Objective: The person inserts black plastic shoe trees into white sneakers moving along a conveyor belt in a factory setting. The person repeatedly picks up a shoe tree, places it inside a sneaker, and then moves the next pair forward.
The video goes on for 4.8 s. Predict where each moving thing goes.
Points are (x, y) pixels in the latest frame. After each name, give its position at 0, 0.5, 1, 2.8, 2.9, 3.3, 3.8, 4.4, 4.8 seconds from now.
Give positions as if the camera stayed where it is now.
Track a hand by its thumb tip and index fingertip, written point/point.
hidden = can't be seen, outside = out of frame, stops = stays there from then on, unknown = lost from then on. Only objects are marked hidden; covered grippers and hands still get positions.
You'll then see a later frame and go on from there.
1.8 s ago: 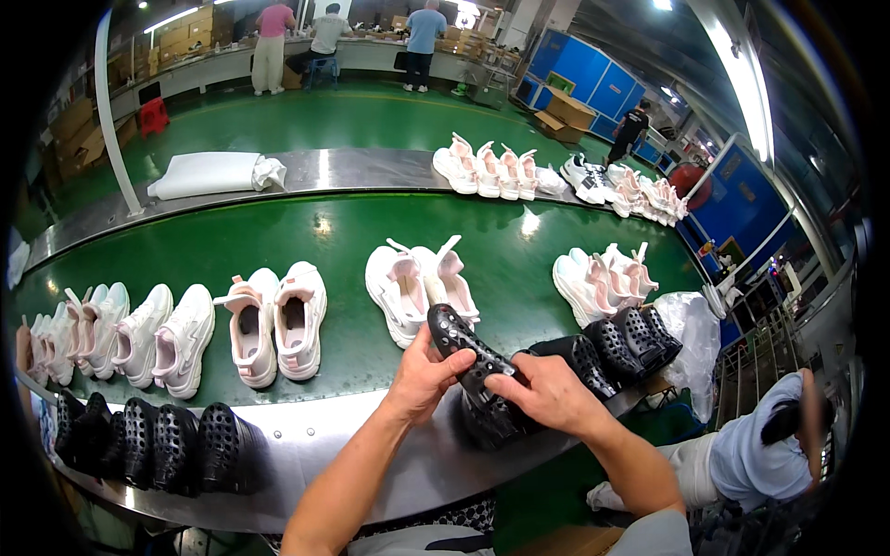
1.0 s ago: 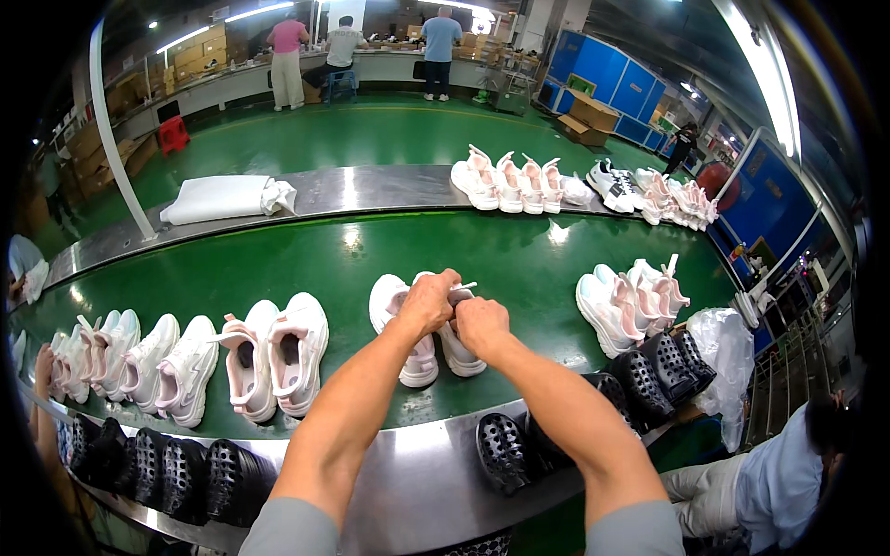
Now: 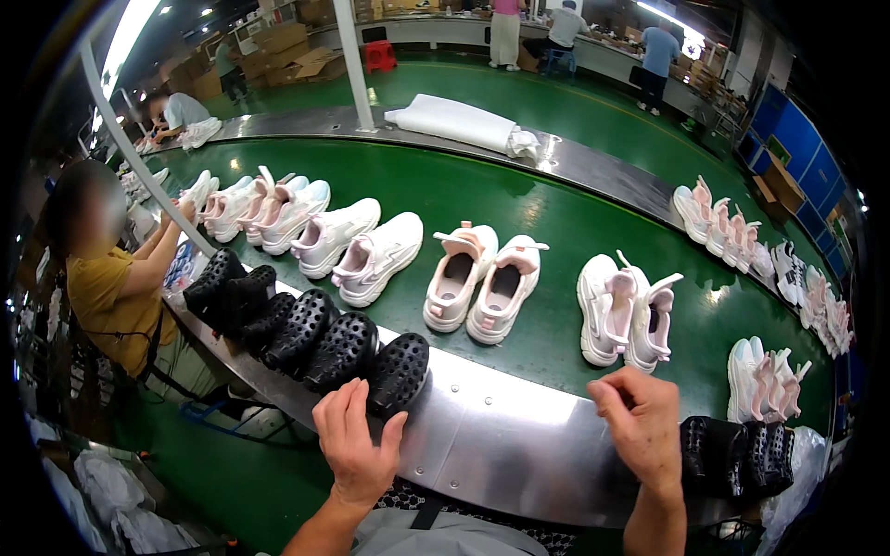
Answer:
white sneaker with lilac trim, left foot: (604, 309) (604, 309) (604, 309) (602, 336) (600, 339) (607, 338) (601, 334) (615, 336) (640, 392)
black perforated shoe tree: (399, 373) (546, 397) (613, 361) hidden hidden hidden hidden hidden hidden
left hand: (397, 414)/(370, 392) (525, 454)/(514, 407) (619, 310)/(602, 291) (584, 331)/(584, 314) (584, 331)/(585, 317) (608, 334)/(624, 322) (592, 351)/(603, 344) (570, 347)/(586, 327) (581, 369)/(618, 351)
right hand: (595, 389)/(600, 394) (543, 420)/(527, 416) (626, 376)/(637, 388) (614, 338)/(606, 325) (613, 340)/(605, 327) (641, 302)/(626, 318) (632, 301)/(626, 313) (645, 310)/(646, 310) (655, 377)/(653, 378)

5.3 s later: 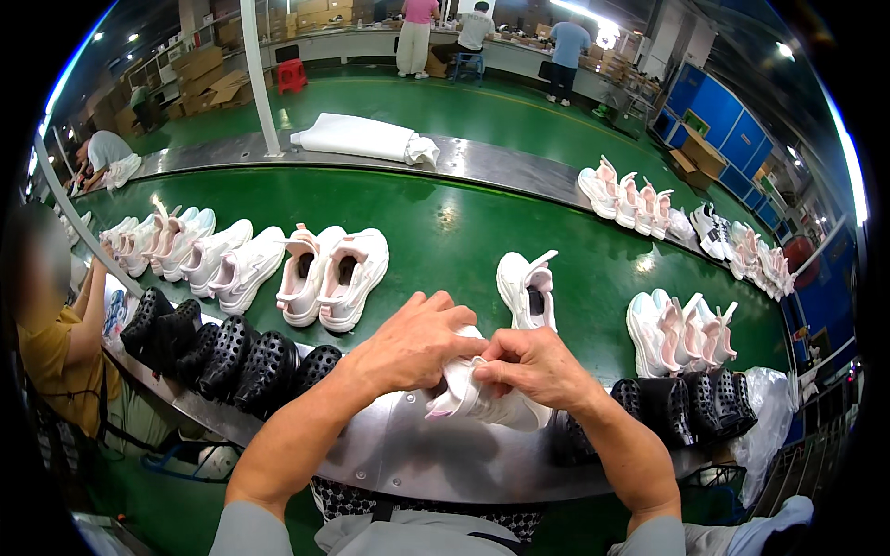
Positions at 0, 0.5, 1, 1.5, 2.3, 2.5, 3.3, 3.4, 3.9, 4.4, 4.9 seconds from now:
white sneaker with lilac trim, left foot: (481, 388) (483, 369) (463, 292) (459, 299) (459, 299) (459, 299) (459, 299) (459, 299) (459, 299) (453, 287) (397, 294)
white sneaker with lilac trim, right foot: (527, 293) (527, 293) (516, 312) (523, 310) (512, 315) (507, 311) (491, 314) (492, 315) (490, 316) (481, 324) (443, 293)
left hand: (441, 367)/(474, 353) (422, 354)/(440, 319) (458, 303)/(441, 273) (508, 312)/(506, 301) (522, 307)/(527, 298) (512, 319)/(515, 316) (499, 335)/(490, 338) (499, 336)/(488, 338) (492, 326)/(480, 331) (460, 312)/(444, 284) (463, 349)/(465, 333)
right hand: (476, 370)/(488, 375) (488, 329)/(507, 332) (527, 317)/(548, 301) (526, 307)/(520, 293) (518, 325)/(527, 333) (521, 322)/(525, 335) (522, 288)/(520, 298) (520, 291)/(519, 298) (508, 319)/(506, 332) (504, 335)/(519, 332) (599, 288)/(598, 286)

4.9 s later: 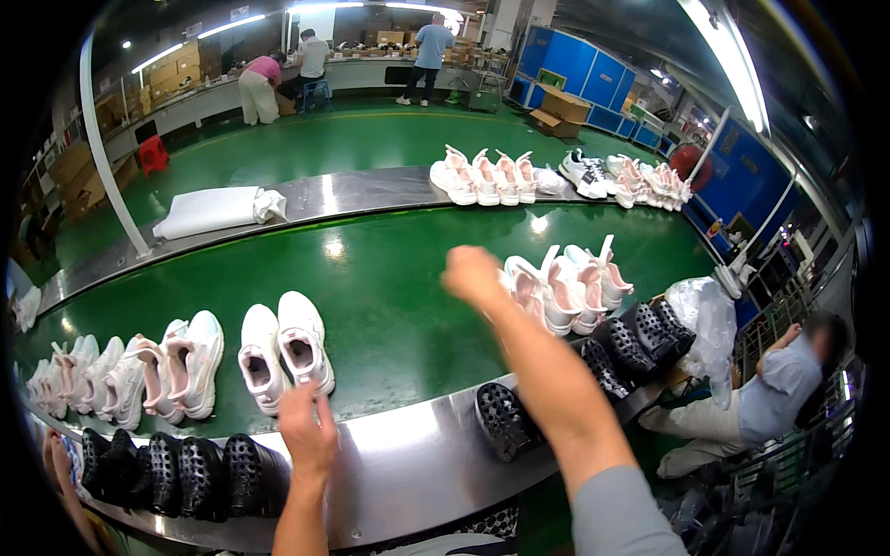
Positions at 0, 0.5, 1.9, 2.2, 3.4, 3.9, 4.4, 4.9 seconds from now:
white sneaker with pink lining, left foot: (512, 292) (511, 316) (394, 329) (394, 329) (394, 329) (394, 329) (394, 329) (389, 346)
white sneaker with pink lining, right foot: (541, 292) (540, 294) (440, 305) (442, 312) (413, 318) stops
black perforated shoe tree: (503, 418) (503, 418) (492, 382) (482, 334) (420, 317) stops
black perforated shoe tree: (246, 474) (246, 474) (246, 474) (246, 474) (246, 474) (287, 458) (410, 424) (423, 347)
left hand: (319, 398)/(313, 382) (366, 430)/(368, 423) (481, 393)/(445, 339) (452, 304)/(425, 269) (389, 410)/(380, 397) (303, 508)/(269, 498) (385, 377)/(381, 355) (393, 304)/(376, 305)
right hand: (452, 282)/(453, 281) (522, 306)/(538, 293) (510, 418)/(528, 410) (491, 337)/(511, 353) (458, 319)/(463, 329) (371, 447)/(371, 427) (414, 442)/(441, 433) (431, 350)/(461, 347)

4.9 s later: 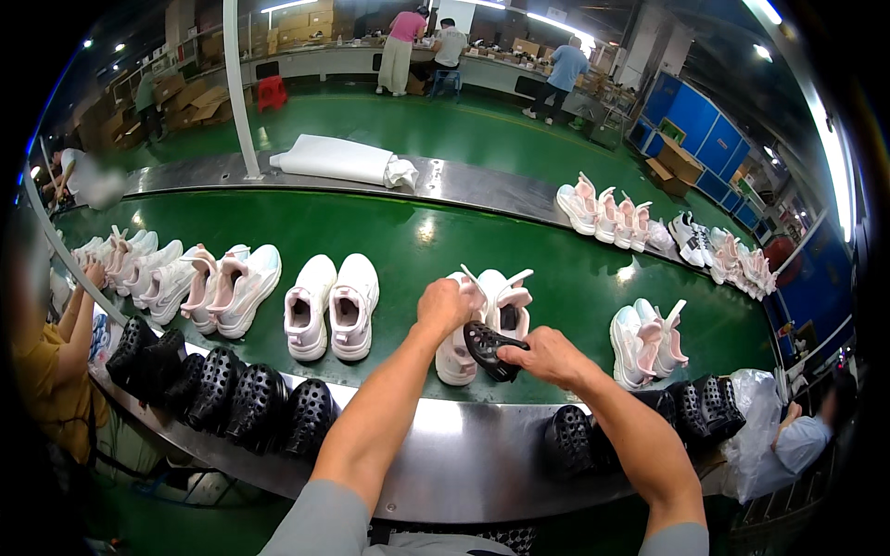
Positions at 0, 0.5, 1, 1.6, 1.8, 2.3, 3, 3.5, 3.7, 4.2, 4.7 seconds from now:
white sneaker with pink lining, left foot: (458, 338) (454, 341) (458, 323) (408, 319) stops
white sneaker with pink lining, right foot: (508, 306) (508, 306) (502, 319) (461, 316) (451, 315) stops
white sneaker with pink lining, left foot: (631, 346) (631, 346) (631, 346) (631, 346) (621, 347) (603, 336) (522, 329) (496, 323) stops
white sneaker with pink lining, right foot: (663, 338) (663, 338) (663, 338) (655, 330) (650, 333) (629, 316) (572, 330) (572, 330) (572, 330) (549, 348) (540, 352)
black perforated shoe tree: (509, 317) (509, 317) (506, 314) (466, 309) (456, 311) stops
black perforated shoe tree: (491, 350) (464, 335) (463, 321) (412, 313) stops
black perforated shoe tree: (570, 441) (570, 441) (570, 441) (570, 441) (570, 441) (570, 441) (570, 441) (582, 416) (572, 386) (561, 351) (558, 345)
left hand: (476, 299)/(458, 295) (471, 309)/(462, 308) (455, 332)/(445, 304) (456, 384)/(465, 369) (471, 409)/(477, 398) (478, 407)/(484, 398) (500, 376)/(504, 348) (577, 422)/(572, 390) (583, 390)/(570, 357) (547, 320)/(550, 319) (549, 323)/(548, 323)
right hand: (501, 355)/(529, 361) (469, 339)/(476, 341) (519, 320)/(528, 319) (609, 319)/(625, 314) (647, 359)/(663, 342) (616, 332)/(629, 326) (606, 421)/(630, 428) (598, 454)/(621, 457) (586, 421)/(606, 421) (562, 350)/(576, 361) (546, 343)/(550, 349)

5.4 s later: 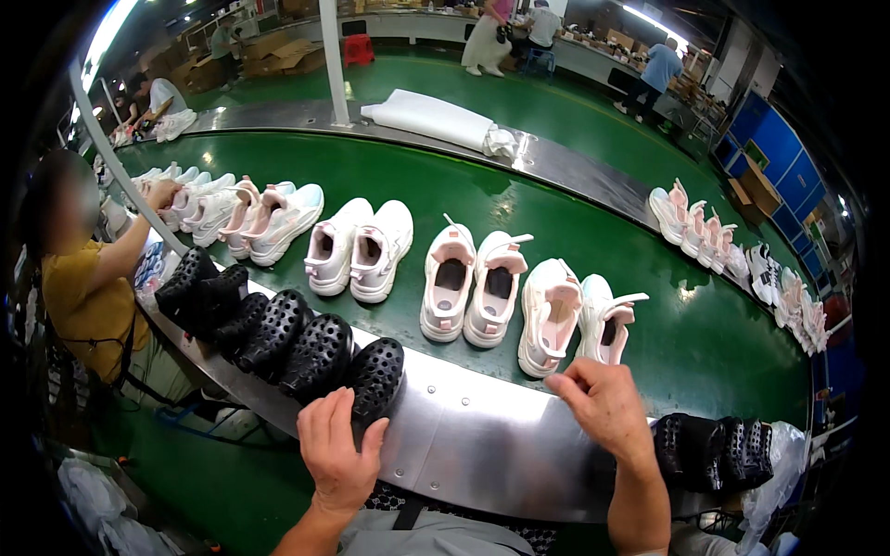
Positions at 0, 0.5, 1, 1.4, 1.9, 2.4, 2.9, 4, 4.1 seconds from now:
white sneaker with pink lining, left foot: (548, 317) (548, 317) (548, 317) (537, 324) (550, 342) (555, 345) (556, 347) (541, 337) (540, 336)
black perforated shoe tree: (374, 378) (526, 399) (552, 368) (562, 340) (559, 332) (568, 340) (578, 364) (563, 337) (562, 325)
left hand: (377, 422)/(357, 402) (510, 467)/(514, 443) (566, 327)/(558, 297) (560, 290)/(554, 284) (560, 302)/(553, 298) (574, 309)/(570, 303) (571, 310)/(575, 304) (562, 300)/(558, 295) (563, 300)/(558, 294)
right hand: (555, 382)/(568, 389) (539, 415)/(511, 410) (561, 403)/(584, 415) (578, 354)/(595, 359) (577, 333)/(582, 325) (587, 350)/(595, 336) (599, 366)/(607, 355) (588, 342)/(594, 334) (586, 338)/(595, 330)

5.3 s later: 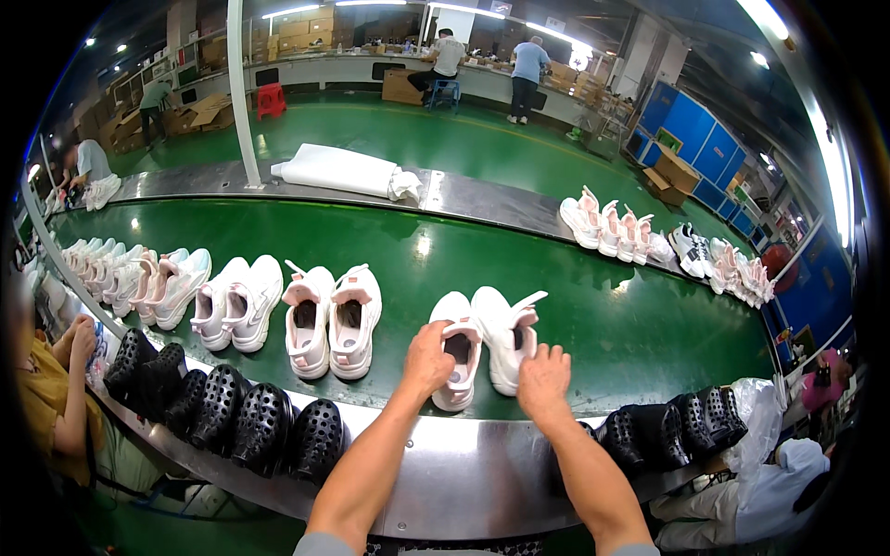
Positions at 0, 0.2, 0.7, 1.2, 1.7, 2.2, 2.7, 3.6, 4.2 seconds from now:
white sneaker with pink lining, left foot: (455, 350) (456, 356) (450, 355) (442, 353) (439, 350) (482, 427) (488, 457) (426, 347) (410, 341)
black perforated shoe tree: (456, 347) (460, 355) (454, 366) (443, 366) (432, 365) hidden hidden (426, 357) hidden
left hand: (445, 354)/(450, 324) (444, 358)/(444, 333) (444, 368)/(445, 343) (447, 371)/(457, 364) (418, 375)/(420, 365) (450, 429)/(480, 395) (449, 447)/(479, 424) (403, 356)/(397, 331) (478, 346)/(476, 333)
right hand: (520, 377)/(526, 363) (486, 350)/(486, 333) (468, 335)/(464, 331) (493, 319)/(484, 334) (484, 312)/(480, 313) (507, 410)/(514, 406) (488, 444)/(495, 447) (512, 350)/(524, 343) (494, 349)/(490, 337)

